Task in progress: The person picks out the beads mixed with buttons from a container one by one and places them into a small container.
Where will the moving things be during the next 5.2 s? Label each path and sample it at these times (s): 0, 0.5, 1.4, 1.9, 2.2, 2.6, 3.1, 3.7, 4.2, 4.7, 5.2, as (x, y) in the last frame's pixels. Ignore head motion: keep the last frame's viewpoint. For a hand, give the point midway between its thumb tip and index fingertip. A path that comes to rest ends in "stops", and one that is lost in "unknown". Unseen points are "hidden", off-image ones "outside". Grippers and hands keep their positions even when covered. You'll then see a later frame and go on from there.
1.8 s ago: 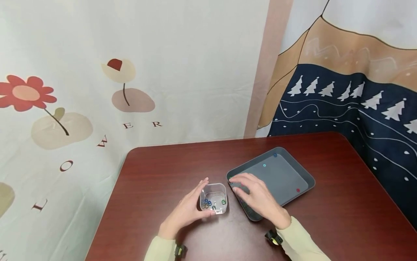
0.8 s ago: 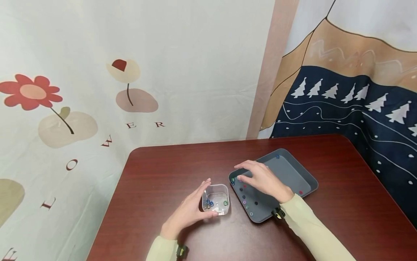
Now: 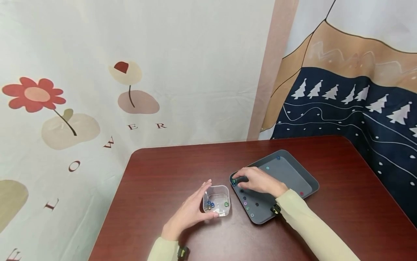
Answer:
teal-blue bead: (234, 183) (234, 183) (235, 183) (237, 181) (239, 176) (241, 175) (237, 182) (229, 193) (224, 197) (221, 200) (223, 202)
right hand: (230, 183) (229, 184) (230, 188) (231, 184) (233, 179) (236, 177) (232, 185) (222, 195) (217, 199) (216, 201) (224, 191)

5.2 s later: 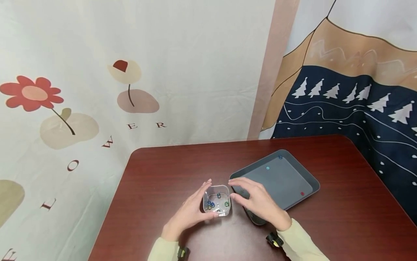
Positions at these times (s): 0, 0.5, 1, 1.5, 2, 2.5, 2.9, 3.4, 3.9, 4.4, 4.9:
right hand: (224, 191) (233, 177) (232, 172) (232, 178) (230, 183) (229, 184) (229, 187) (228, 190) (229, 190) (230, 188) (233, 182)

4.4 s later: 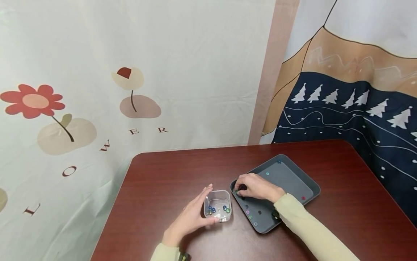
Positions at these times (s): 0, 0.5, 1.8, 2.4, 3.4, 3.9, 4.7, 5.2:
green bead: (237, 191) (240, 183) (231, 194) (226, 202) hidden hidden hidden hidden
right hand: (231, 193) (234, 186) (226, 196) (220, 203) (230, 191) (266, 159) (274, 149) (272, 159)

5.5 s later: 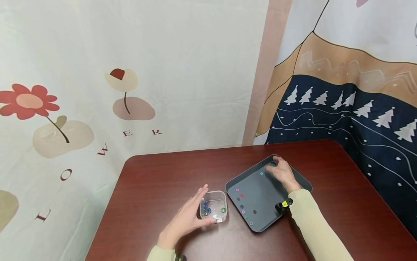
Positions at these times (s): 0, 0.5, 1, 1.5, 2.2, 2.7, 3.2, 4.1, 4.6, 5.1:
dark blue bead: hidden (268, 165) (264, 165) (263, 166) (261, 166) (264, 160) (261, 159) (247, 173) (242, 180) (229, 194)
right hand: (266, 163) (261, 165) (259, 166) (257, 168) (256, 167) (260, 161) (256, 160) (242, 175) (236, 183) (223, 197)

